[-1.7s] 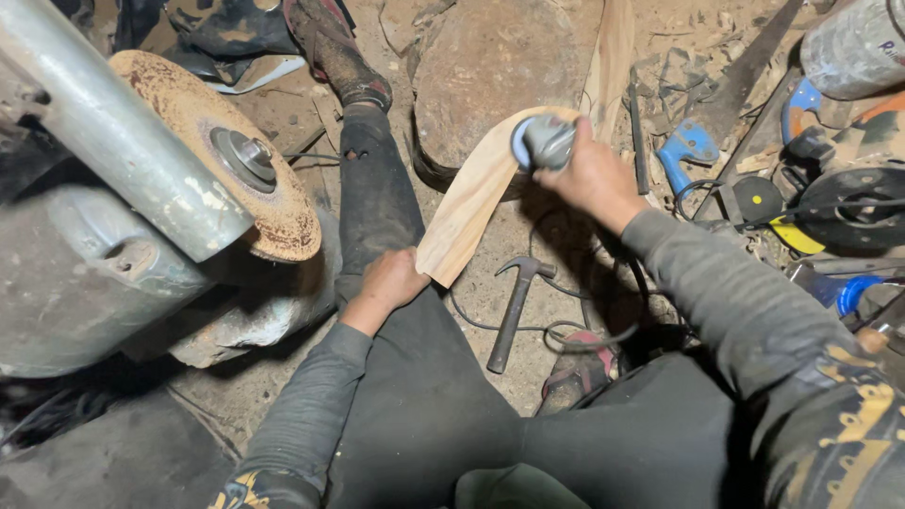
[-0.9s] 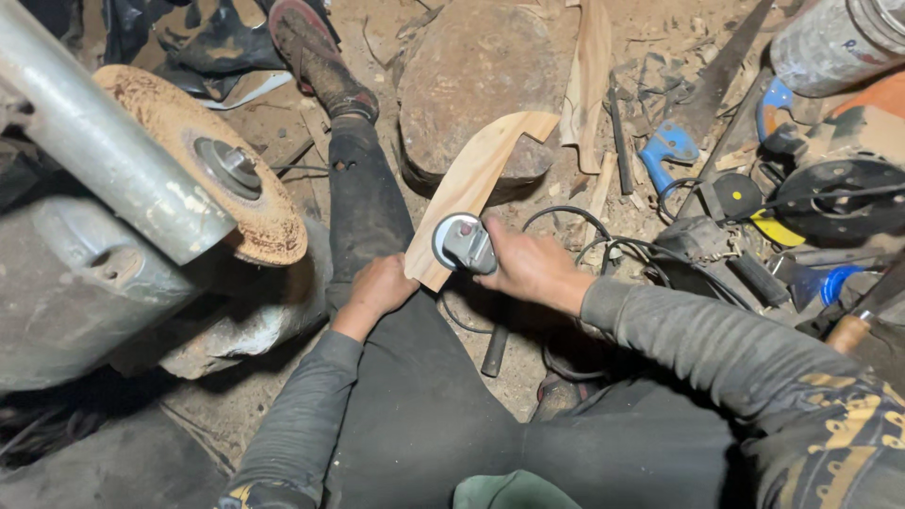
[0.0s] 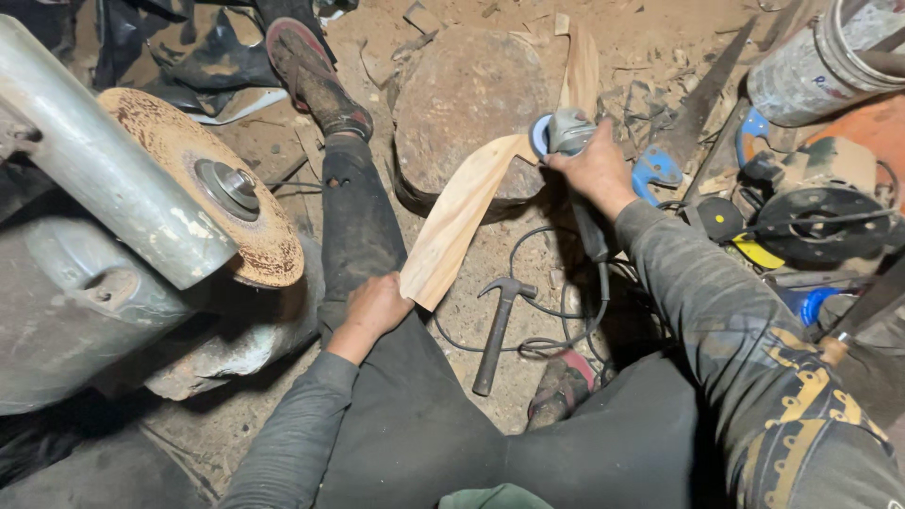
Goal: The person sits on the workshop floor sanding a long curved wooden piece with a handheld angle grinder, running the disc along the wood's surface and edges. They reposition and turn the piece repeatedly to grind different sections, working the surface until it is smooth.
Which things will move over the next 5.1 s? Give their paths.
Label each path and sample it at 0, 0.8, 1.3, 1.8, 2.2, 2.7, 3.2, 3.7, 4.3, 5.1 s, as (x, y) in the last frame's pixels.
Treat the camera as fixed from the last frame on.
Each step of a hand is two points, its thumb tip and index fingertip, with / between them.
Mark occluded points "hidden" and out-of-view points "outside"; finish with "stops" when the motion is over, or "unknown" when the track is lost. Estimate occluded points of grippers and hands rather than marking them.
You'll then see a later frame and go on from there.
grey angle grinder with blue disc: (573, 141) (610, 130) (722, 145) (719, 139) (567, 184) (521, 201) (506, 211) (563, 151) (660, 137) (664, 147)
long curved wooden piece: (457, 215) (452, 204) (496, 156) (498, 160) (474, 217) (466, 225) (469, 228) (474, 221) (477, 190) (492, 171)
left hand: (408, 296)/(398, 285) (422, 297)/(415, 287) (542, 206)/(515, 194) (455, 206)/(436, 155) (460, 295)/(421, 265) (448, 301)/(416, 270) (452, 301)/(420, 273) (455, 302)/(421, 272) (451, 228)/(451, 251) (405, 217)/(410, 205)
right hand: (545, 160)/(603, 118) (584, 133)/(663, 97) (684, 154)/(774, 121) (681, 146)/(771, 111) (554, 222)/(595, 163) (521, 238)/(547, 188) (505, 247)/(529, 189) (545, 179)/(593, 135) (625, 145)/(700, 104) (628, 162)/(702, 121)

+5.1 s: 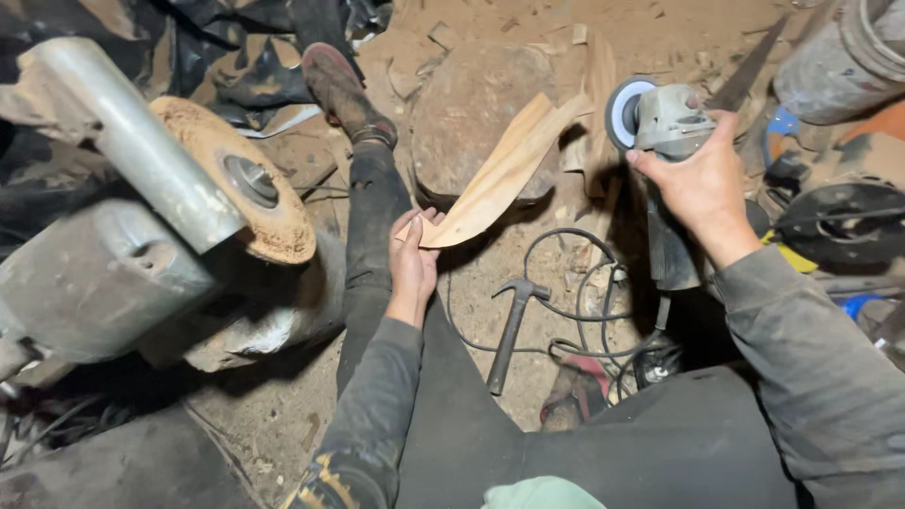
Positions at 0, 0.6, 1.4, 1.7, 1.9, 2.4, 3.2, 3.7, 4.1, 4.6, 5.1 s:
grey angle grinder with blue disc: (669, 144) (684, 148) (527, 212) (581, 144) (590, 137) (511, 228) (589, 134) (579, 138) (505, 229) (581, 140) (518, 214)
long curved wooden piece: (502, 173) (516, 185) (507, 180) stops
left hand: (419, 216)/(425, 206) (442, 242)/(445, 228) (400, 216)/(407, 208) (412, 221)/(408, 207) (414, 221)/(410, 209) (416, 221)/(413, 207) (415, 228)/(412, 215) stops
right hand: (633, 160)/(708, 117) (650, 157)/(729, 121) (522, 246)/(550, 190) (559, 170)/(612, 128) (566, 159)/(618, 122) (505, 262)/(534, 207) (564, 156)/(617, 118) (559, 163)/(608, 119) (504, 264)/(531, 208) (562, 167)/(611, 127) (511, 249)/(539, 194)

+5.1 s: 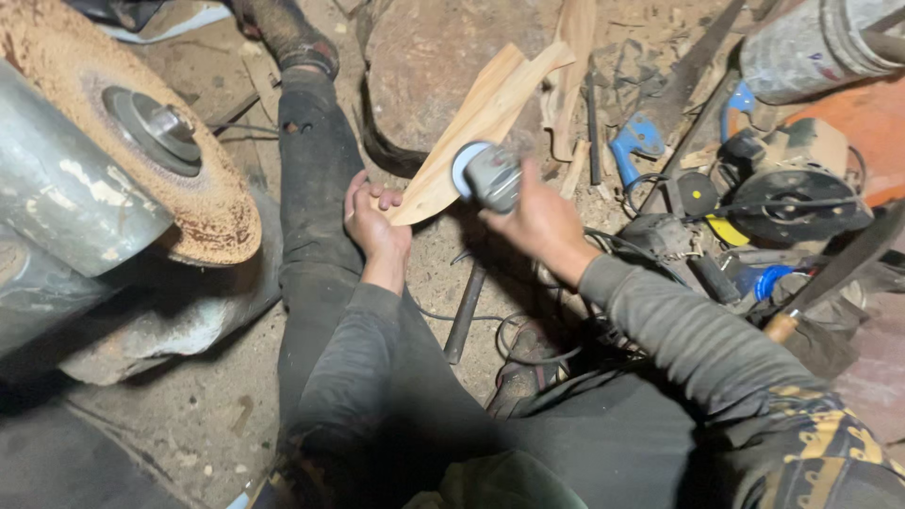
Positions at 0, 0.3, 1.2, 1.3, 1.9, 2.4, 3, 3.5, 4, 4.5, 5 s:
grey angle grinder with blue disc: (493, 180) (483, 177) (502, 155) (466, 204) (565, 78) (508, 121) (548, 96) (503, 166) (502, 166) (532, 124) (488, 168)
long curved wooden piece: (472, 136) (461, 144) (453, 149) (457, 145) (459, 150) (455, 150) (454, 152) (450, 149) stops
left hand: (367, 187)/(362, 172) (353, 198)/(348, 181) (352, 196)/(348, 181) (352, 196)/(347, 182) (352, 203)/(345, 188) (352, 201)/(346, 187) (348, 203)/(342, 186) (347, 201)/(342, 184) (342, 201)/(336, 186) stops
right hand: (484, 219)/(518, 158) (479, 217)/(512, 157) (491, 194)/(532, 134) (466, 242)/(492, 175) (538, 103)/(599, 60) (495, 158)/(540, 100) (525, 132)/(581, 90) (493, 206)/(533, 151) (495, 206)/(533, 147) (518, 160)/(568, 108) (486, 207)/(520, 148)

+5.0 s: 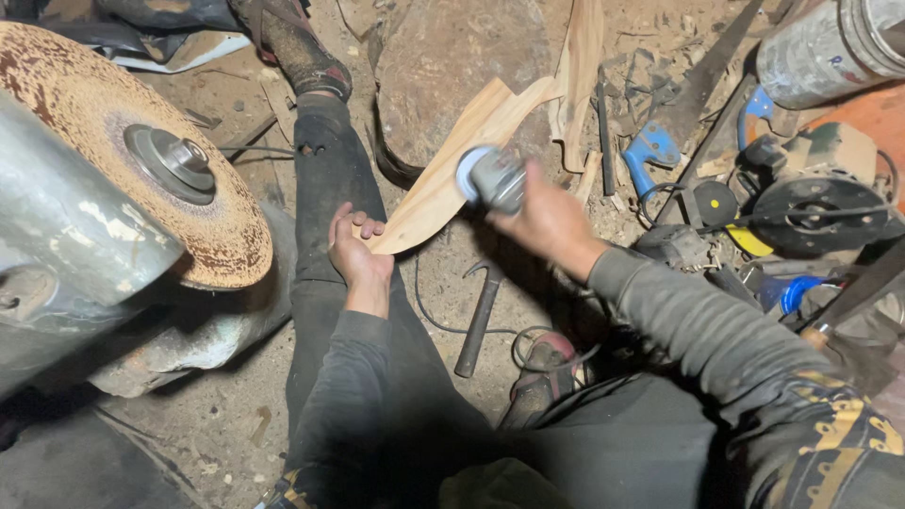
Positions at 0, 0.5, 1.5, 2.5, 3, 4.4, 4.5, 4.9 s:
grey angle grinder with blue disc: (496, 182) (635, 89) (693, 140) (558, 136) (564, 129) (503, 182) (529, 163) (608, 133)
long curved wooden piece: (455, 167) (450, 126) (468, 194) (492, 221) (496, 218) (472, 234) (477, 231) (480, 227)
left hand: (351, 216)/(346, 200) (405, 225)/(417, 213) (464, 247)/(407, 212) (497, 271)/(463, 269) (499, 271)/(464, 269) (483, 281)/(451, 281) stops
right hand: (495, 221)/(529, 161) (604, 94)/(679, 58) (650, 156)/(738, 109) (543, 168)/(593, 121) (540, 164)/(595, 114) (503, 222)/(534, 169) (521, 198)/(560, 147) (581, 150)/(643, 123)

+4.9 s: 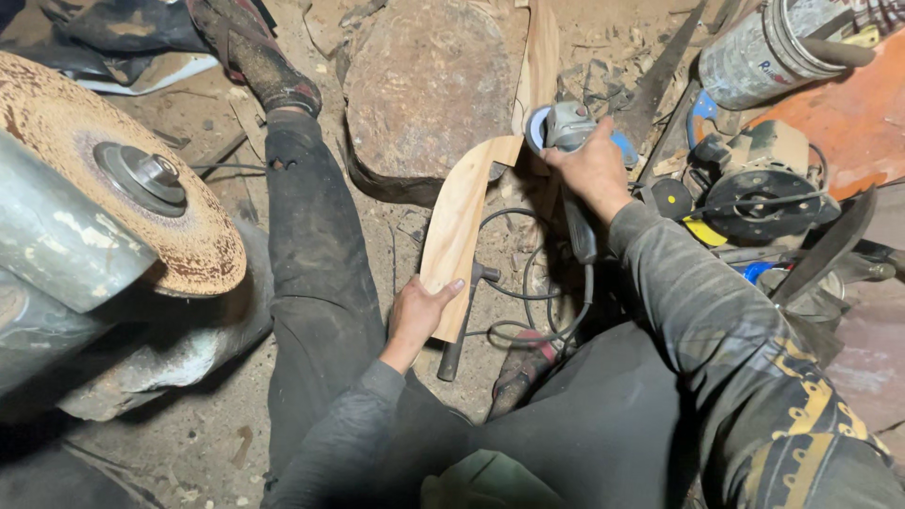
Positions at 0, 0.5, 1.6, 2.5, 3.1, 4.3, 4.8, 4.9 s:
grey angle grinder with blue disc: (568, 139) (485, 180) (557, 143) (491, 175) (531, 148) (547, 153) (558, 140) (556, 144)
long curved wooden piece: (454, 233) (449, 238) (448, 233) (444, 235) (439, 228) stops
left hand: (461, 285)/(433, 288) (460, 285)/(432, 286) (453, 282)/(426, 285) (450, 281)/(418, 285) (441, 269)/(417, 266) (400, 244)/(393, 266) stops
right hand: (545, 155)/(600, 128) (483, 216)/(516, 161) (533, 161)/(588, 126) (485, 212)/(519, 159) (516, 176)/(563, 136) (531, 179)/(579, 137) (534, 157)/(593, 120) (532, 160)/(589, 118)

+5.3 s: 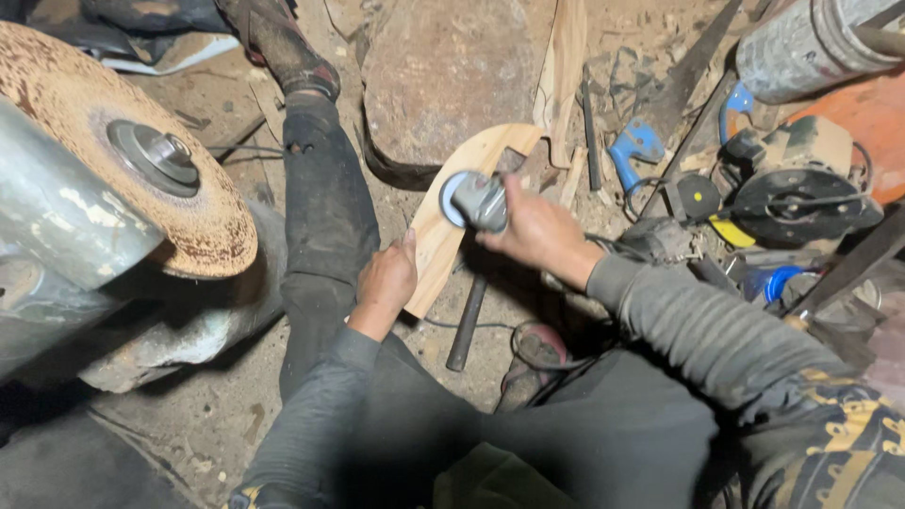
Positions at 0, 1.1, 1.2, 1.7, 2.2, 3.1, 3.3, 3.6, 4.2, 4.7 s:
grey angle grinder with blue disc: (481, 204) (504, 192) (522, 163) (487, 244) (530, 147) (685, 126) (644, 127) (529, 174) (515, 114) (487, 155)
long curved wooden piece: (443, 216) (444, 216) (443, 216) (443, 217) (446, 218) (497, 137) (476, 155) (465, 197) (469, 201) (466, 208)
left hand: (409, 234)/(407, 253) (406, 233)/(408, 254) (407, 232)/(409, 255) (407, 232)/(411, 252) (409, 238)/(410, 254) (436, 145)/(423, 66) (427, 226)/(403, 179) (446, 284)/(413, 263) (449, 295)/(417, 274) (450, 295)/(417, 272)
right hand: (486, 239)/(510, 176) (501, 231)/(534, 174) (512, 197)/(553, 143) (491, 282)/(511, 218) (515, 181)/(558, 127) (644, 136)/(738, 95) (609, 149)/(689, 101) (520, 214)/(561, 142) (505, 149)/(546, 96) (490, 193)/(515, 131)

